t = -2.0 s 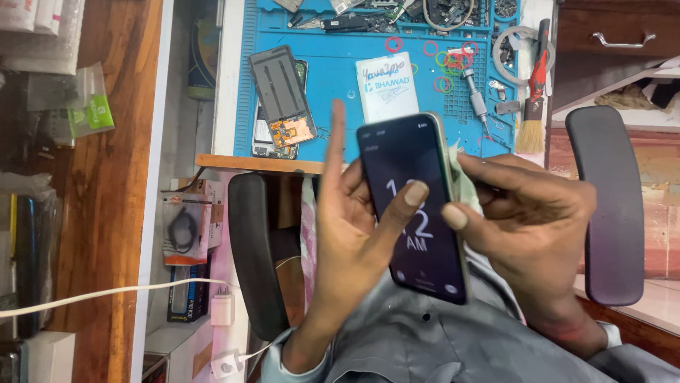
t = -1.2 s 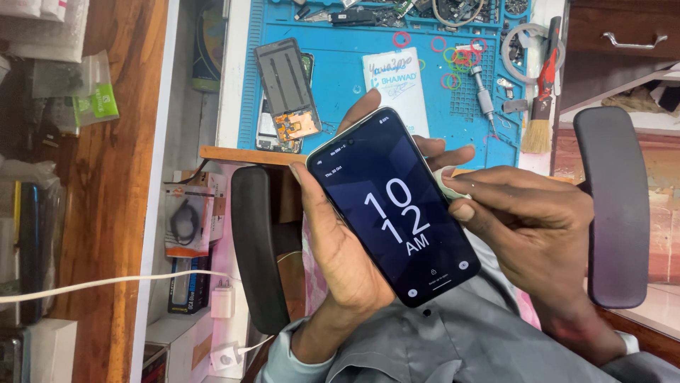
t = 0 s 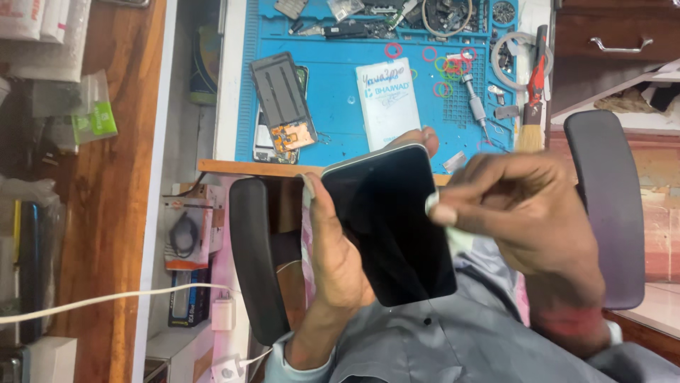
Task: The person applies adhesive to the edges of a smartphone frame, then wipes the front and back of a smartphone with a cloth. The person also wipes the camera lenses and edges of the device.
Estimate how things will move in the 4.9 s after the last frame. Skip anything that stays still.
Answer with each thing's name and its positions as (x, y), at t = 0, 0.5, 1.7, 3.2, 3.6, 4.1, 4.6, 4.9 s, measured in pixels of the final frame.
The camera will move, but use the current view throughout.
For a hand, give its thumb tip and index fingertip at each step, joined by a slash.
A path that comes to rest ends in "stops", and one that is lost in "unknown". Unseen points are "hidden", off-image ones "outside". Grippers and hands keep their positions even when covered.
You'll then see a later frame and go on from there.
smartphone: (391, 226) (358, 192) (375, 176) (391, 208) (354, 205) (429, 234) (414, 198) (373, 149)
small white cloth: (448, 221) (443, 246) (439, 255) (430, 191) (438, 89) (321, 93) stops
white printed paper packet: (389, 103) (389, 103) (389, 103) (389, 103) (389, 103) (380, 63) outside outside
red rubber band: (393, 50) (393, 50) (393, 50) (393, 50) (393, 50) (393, 50) (384, 42) (401, 35)
left hand: (305, 180)/(405, 152) (265, 151)/(344, 99) (304, 133)/(346, 84) (307, 152)/(380, 115) (283, 156)/(348, 131) (408, 178)/(469, 209) (402, 143)/(435, 151) (367, 94)/(389, 95)
right hand: (443, 203)/(452, 195) (435, 232)/(447, 228) (413, 258)/(413, 236) (451, 223)/(443, 223) (470, 110)/(467, 104) (387, 98)/(405, 61) (393, 35)/(390, 25) (413, 17)/(412, 13)

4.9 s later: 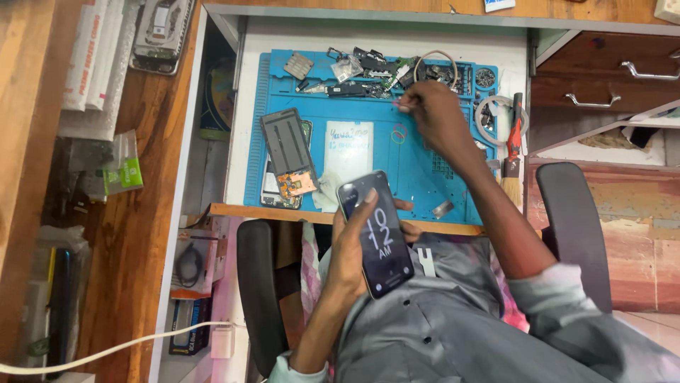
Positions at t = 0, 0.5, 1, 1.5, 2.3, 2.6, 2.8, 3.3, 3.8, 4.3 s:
smartphone: (375, 234) (383, 193) (383, 193) (396, 201) (402, 206) (381, 180) (375, 176) (360, 167) (363, 173) (393, 171)
red rubber band: (398, 105) (427, 126) (437, 174) (498, 174) (430, 210) (394, 177) (391, 173) (372, 159) (371, 165) (391, 150)
left hand: (370, 193)/(389, 184) (389, 158)/(402, 142) (365, 173)/(413, 162) (424, 199)/(432, 156) (428, 200)/(431, 153) (326, 127)/(387, 95) (307, 129)/(382, 96) (293, 135)/(337, 124) (296, 143)/(335, 128) (287, 177)/(337, 145)
right hand: (409, 107)/(408, 104) (440, 126)/(442, 126) (463, 175)/(430, 171) (480, 220)/(510, 121) (437, 258)/(414, 221) (445, 241)/(407, 223) (441, 212)/(413, 192) (422, 221)/(412, 190) (421, 220)/(411, 192) (467, 200)/(453, 156)

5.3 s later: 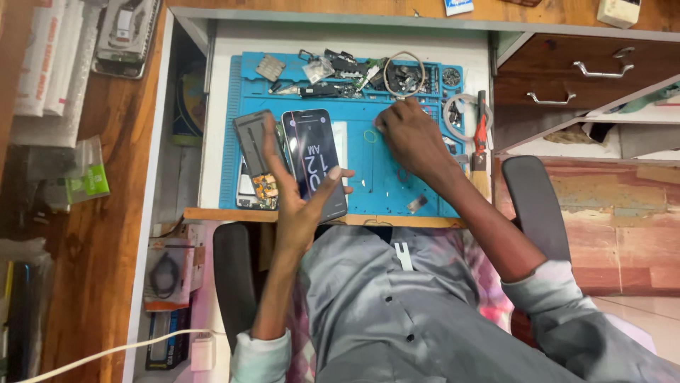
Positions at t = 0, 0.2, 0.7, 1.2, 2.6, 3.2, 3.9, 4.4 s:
smartphone: (314, 164) (336, 150) (294, 120) (376, 159) (368, 166) (340, 119) (323, 172) (370, 167)
red rubber band: (299, 154) (319, 129) (272, 111) (358, 159) (351, 177) (323, 130) (303, 160) (356, 144)
red rubber band: (378, 128) (387, 126) (369, 146) (475, 144) (389, 164) (361, 113) (335, 168) (380, 144)
left hand: (340, 172)/(278, 121) (367, 157)/(357, 130) (332, 132)/(325, 145) (390, 182)/(366, 128) (313, 139)/(368, 114) (288, 92)/(340, 79) (304, 138)/(325, 140) (395, 163)/(388, 167)
right hand: (385, 126)/(384, 121) (391, 131)/(389, 128) (465, 143)/(443, 165) (452, 198)/(452, 93) (426, 213)/(395, 175) (431, 161)/(418, 142) (403, 169)/(406, 163) (407, 163)/(398, 168)

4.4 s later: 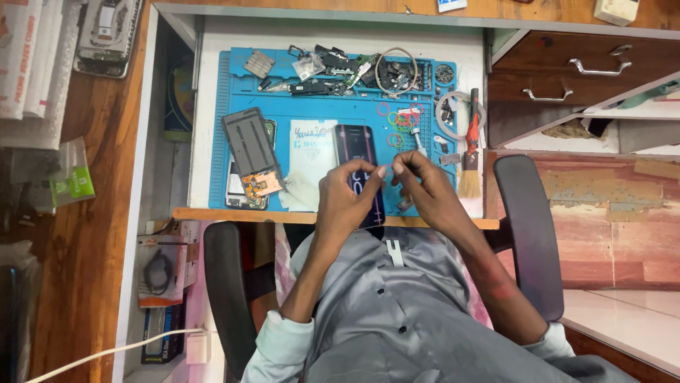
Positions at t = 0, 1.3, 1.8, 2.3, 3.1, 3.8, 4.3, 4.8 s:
smartphone: (359, 172) (391, 197) (398, 195) (350, 165) (351, 152) (321, 192) (307, 179) (314, 149)
red rubber band: (345, 149) (381, 194) (383, 200) (335, 167) (332, 156) (302, 196) (293, 186) (299, 132)
red rubber band: (370, 149) (420, 177) (426, 180) (370, 162) (371, 147) (337, 189) (324, 177) (326, 127)
red rubber band: (389, 167) (432, 185) (415, 207) (356, 164) (353, 152) (323, 191) (309, 181) (313, 129)
red rubber band: (384, 110) (384, 110) (384, 110) (384, 110) (384, 110) (384, 110) (369, 134) (354, 159)
left hand: (384, 168)/(378, 172) (367, 198)/(408, 178) (367, 204)/(401, 154) (304, 127)/(363, 112) (302, 114)/(360, 102) (294, 161)/(320, 148) (313, 157)/(301, 126) (340, 157)/(331, 157)
right hand: (397, 168)/(389, 173) (429, 246)/(380, 135) (401, 251)/(374, 193) (385, 228)/(367, 199) (378, 222)/(382, 167) (391, 161)/(385, 153) (369, 106)/(376, 103) (383, 159)/(369, 166)

